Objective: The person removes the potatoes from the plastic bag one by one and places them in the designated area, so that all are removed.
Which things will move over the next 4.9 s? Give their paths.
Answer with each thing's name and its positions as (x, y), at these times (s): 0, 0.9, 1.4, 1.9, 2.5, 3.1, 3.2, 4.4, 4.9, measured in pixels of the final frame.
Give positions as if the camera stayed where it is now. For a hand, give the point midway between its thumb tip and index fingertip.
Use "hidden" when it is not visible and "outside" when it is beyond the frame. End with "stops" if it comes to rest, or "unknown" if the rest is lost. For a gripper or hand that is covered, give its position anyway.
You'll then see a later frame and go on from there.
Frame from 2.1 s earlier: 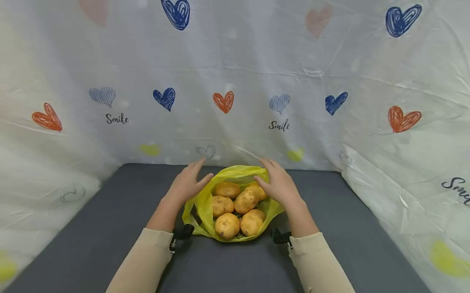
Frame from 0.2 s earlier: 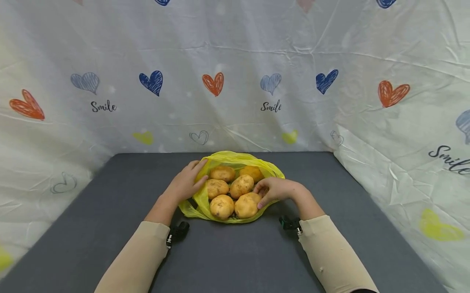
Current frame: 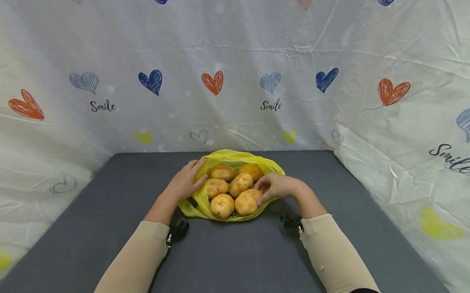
yellow-brown potato: (248, 202) (263, 176) (275, 167) (287, 161) (296, 163) (293, 171) (293, 173) (291, 178) (294, 178)
right hand: (255, 198) (271, 175) (283, 169) (296, 164) (304, 166) (300, 172) (297, 174) (297, 176) (290, 162)

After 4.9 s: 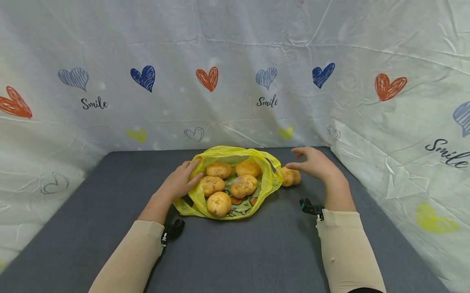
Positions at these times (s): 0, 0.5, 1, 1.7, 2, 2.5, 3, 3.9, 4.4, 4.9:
yellow-brown potato: (244, 186) (244, 186) (244, 186) (243, 187) (242, 187) (241, 189) (242, 192) (249, 180) (266, 168) (289, 160)
right hand: (286, 159) (267, 164) (250, 180) (251, 184) (249, 184) (250, 186) (248, 188) (257, 179) (273, 169) (297, 162)

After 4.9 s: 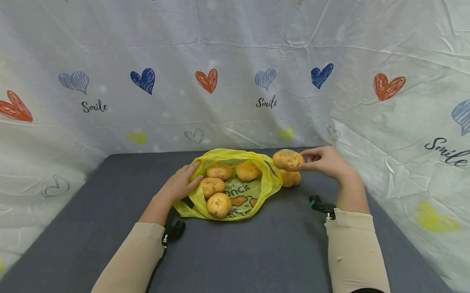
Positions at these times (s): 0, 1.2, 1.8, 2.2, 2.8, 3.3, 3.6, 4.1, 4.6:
yellow-brown potato: (288, 160) (316, 174) stops
right hand: (297, 162) (325, 175) (322, 176) (322, 173) (290, 158) (257, 171) (248, 176) stops

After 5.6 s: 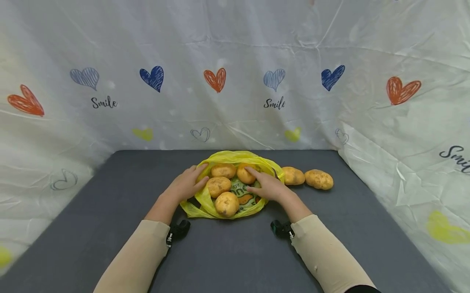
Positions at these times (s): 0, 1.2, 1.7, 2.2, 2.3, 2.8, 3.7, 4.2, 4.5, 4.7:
yellow-brown potato: (248, 173) (251, 184) (257, 186) (275, 181) (279, 179) (295, 186) (292, 190) stops
right hand: (244, 177) (255, 185) (259, 184) (279, 180) (284, 178) (300, 185) (300, 194) (297, 186) (283, 179) (263, 186)

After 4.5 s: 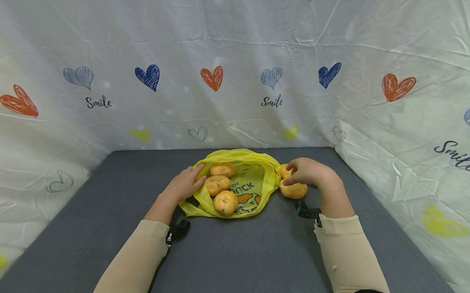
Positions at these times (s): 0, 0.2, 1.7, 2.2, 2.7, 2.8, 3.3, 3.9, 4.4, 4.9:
yellow-brown potato: (225, 203) (225, 203) (244, 191) (244, 193) (252, 184) (254, 181) (272, 176) (315, 175) (321, 182) (324, 192)
right hand: (281, 177) (262, 185) (252, 196) (254, 198) (262, 189) (264, 187) (282, 179) (326, 180) (334, 188) (334, 195)

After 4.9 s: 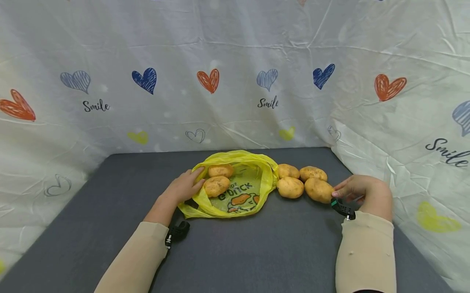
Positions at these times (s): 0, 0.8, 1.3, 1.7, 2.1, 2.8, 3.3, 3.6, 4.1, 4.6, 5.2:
yellow-brown potato: (216, 186) (216, 186) (216, 186) (216, 186) (216, 186) (216, 186) (219, 188) (219, 185) (218, 187) (223, 191) (243, 187)
right hand: (331, 194) (329, 189) (328, 182) (305, 170) (272, 177) (231, 189) (224, 187) (226, 189) (223, 195) (229, 194) (250, 189)

